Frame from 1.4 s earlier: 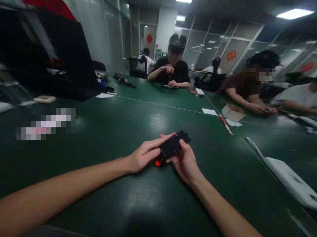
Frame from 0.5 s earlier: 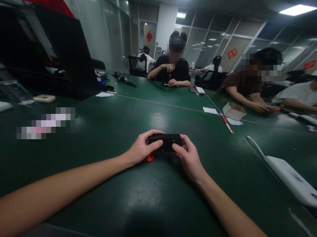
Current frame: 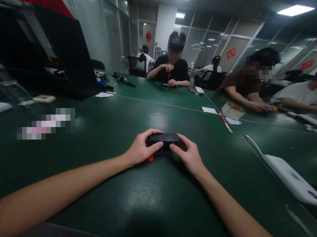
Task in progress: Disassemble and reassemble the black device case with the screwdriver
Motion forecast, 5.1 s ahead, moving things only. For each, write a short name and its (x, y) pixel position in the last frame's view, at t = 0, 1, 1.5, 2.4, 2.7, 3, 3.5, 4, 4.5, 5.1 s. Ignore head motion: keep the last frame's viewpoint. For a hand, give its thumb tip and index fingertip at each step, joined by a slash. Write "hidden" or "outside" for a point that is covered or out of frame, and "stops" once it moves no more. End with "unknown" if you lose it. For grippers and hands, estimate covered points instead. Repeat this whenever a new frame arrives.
black device case with green circuit board: (164, 142) (164, 144) (160, 143) (156, 134) (156, 133) (153, 132) (147, 120) (148, 119) stops
orange and black screwdriver: (152, 157) (152, 157) (152, 157) (152, 157) (152, 157) (152, 157) (173, 149) (174, 144) stops
left hand: (163, 142)/(163, 134) (153, 131)/(161, 131) (157, 134)/(160, 128) (164, 145)/(169, 137) (166, 155)/(171, 142) (164, 147)/(167, 137) (154, 130)/(151, 129) stops
right hand: (169, 145)/(170, 135) (171, 139)/(166, 141) (165, 147)/(161, 151) (160, 145)/(155, 142) (161, 145)/(157, 148) (164, 145)/(157, 150) (171, 152)/(166, 143) (170, 143)/(166, 140) (168, 145)/(166, 143) (168, 144)/(166, 143)

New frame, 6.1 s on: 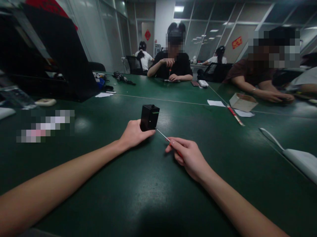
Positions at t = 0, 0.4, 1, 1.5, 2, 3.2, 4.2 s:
black device case with green circuit board: (150, 118) (151, 120) (150, 120) (153, 123) (154, 125) (146, 124) (162, 136)
left hand: (156, 131)/(152, 128) (156, 133)/(151, 130) (155, 132)/(151, 130) (155, 135)/(149, 134) (154, 136)/(148, 134) (150, 135)/(153, 129) (160, 156)/(172, 141)
right hand: (169, 139)/(165, 140) (170, 144)/(165, 140) (170, 141)/(166, 143) (166, 144)/(163, 146) (165, 151)/(163, 148) (166, 148)/(164, 141) (161, 150)/(161, 147)

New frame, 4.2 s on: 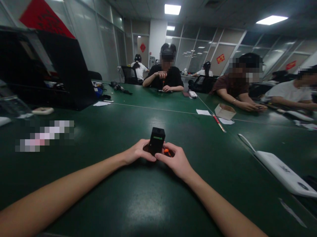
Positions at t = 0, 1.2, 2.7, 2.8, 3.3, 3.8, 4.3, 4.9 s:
black device case with green circuit board: (157, 142) (142, 134) (144, 134) (144, 134) (142, 134) (143, 134) stops
orange and black screwdriver: (167, 151) (163, 154) (160, 154) (161, 154) (166, 153) (169, 148) (166, 152) (166, 153)
left hand: (155, 159)/(165, 146) (149, 135)/(152, 134) (151, 137)/(148, 140) (151, 136)/(148, 139) (148, 134)/(147, 134) unknown
right hand: (156, 154)/(156, 151) (158, 154)/(154, 140) (160, 159)/(153, 147) (159, 159)/(153, 147) (161, 151)/(157, 146) (165, 147)/(160, 144) (162, 151)/(158, 146) (162, 152)/(159, 147)

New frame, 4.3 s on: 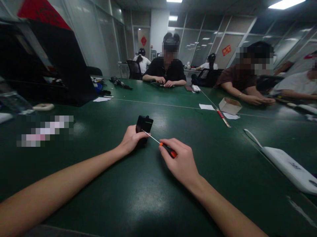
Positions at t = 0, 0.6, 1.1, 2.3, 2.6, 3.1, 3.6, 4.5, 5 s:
black device case with green circuit board: (144, 130) (144, 130) (145, 127) (146, 127) (146, 127) (146, 128) (146, 127) (147, 131) (157, 140)
orange and black screwdriver: (166, 147) (166, 149) (166, 148) (166, 146) (166, 147) (165, 149) (166, 149) (170, 146) (173, 142)
left hand: (150, 133)/(148, 133) (151, 132)/(146, 135) (152, 132)/(145, 136) (153, 134)/(148, 136) (153, 134)/(148, 135) (153, 133)/(149, 134) (153, 132)/(149, 133) (148, 125)/(155, 131) (157, 141)/(156, 125)
right hand: (161, 146)/(158, 142) (161, 147)/(158, 143) (162, 148)/(158, 143) (163, 149)/(160, 144) (163, 149)/(160, 143) (162, 151)/(158, 145) (162, 149)/(157, 143) (159, 146)/(164, 150) (162, 143)/(167, 148)

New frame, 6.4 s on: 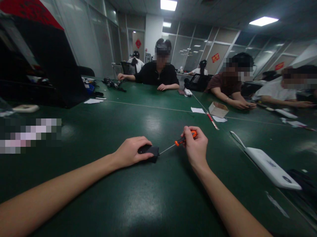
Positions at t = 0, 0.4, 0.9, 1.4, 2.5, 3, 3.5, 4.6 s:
black device case with green circuit board: (149, 153) (148, 152) (148, 152) (148, 153) (143, 151) (163, 144) (164, 150) (153, 155)
flat black case cover: hidden hidden hidden hidden (129, 128) (137, 131) (144, 137) (146, 138)
orange and black screwdriver: (183, 140) (177, 142) (164, 147) (161, 147) (183, 148) stops
left hand: (152, 156)/(151, 147) (152, 153)/(151, 145) (150, 152)/(151, 145) (151, 155)/(153, 145) (127, 121)/(138, 123) (136, 126)/(146, 125) (148, 136)/(152, 132) (153, 147)/(155, 136)
right hand: (185, 126)/(185, 130) (179, 130)/(179, 136) (160, 149)/(159, 146) (159, 149)/(156, 147) (145, 169)/(151, 146) (170, 134)/(164, 134) (167, 135)/(151, 140) (158, 142)/(150, 141)

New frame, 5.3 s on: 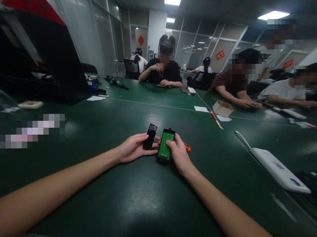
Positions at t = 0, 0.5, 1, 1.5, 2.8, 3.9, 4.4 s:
black device case with green circuit board: (166, 145) (168, 143) (167, 137) (163, 138) (166, 134) (164, 135) (161, 137)
left hand: (150, 136)/(157, 134) (156, 147)/(159, 133) (159, 147)/(159, 131) (158, 145)/(156, 130) (157, 142)/(156, 133) (151, 134)/(155, 129) (150, 133)/(152, 129)
right hand: (167, 140)/(166, 136) (166, 139)/(170, 134) (161, 138)/(168, 131) (164, 137)/(163, 127) (170, 133)/(170, 128) (172, 133)/(170, 132) (167, 135)/(165, 133)

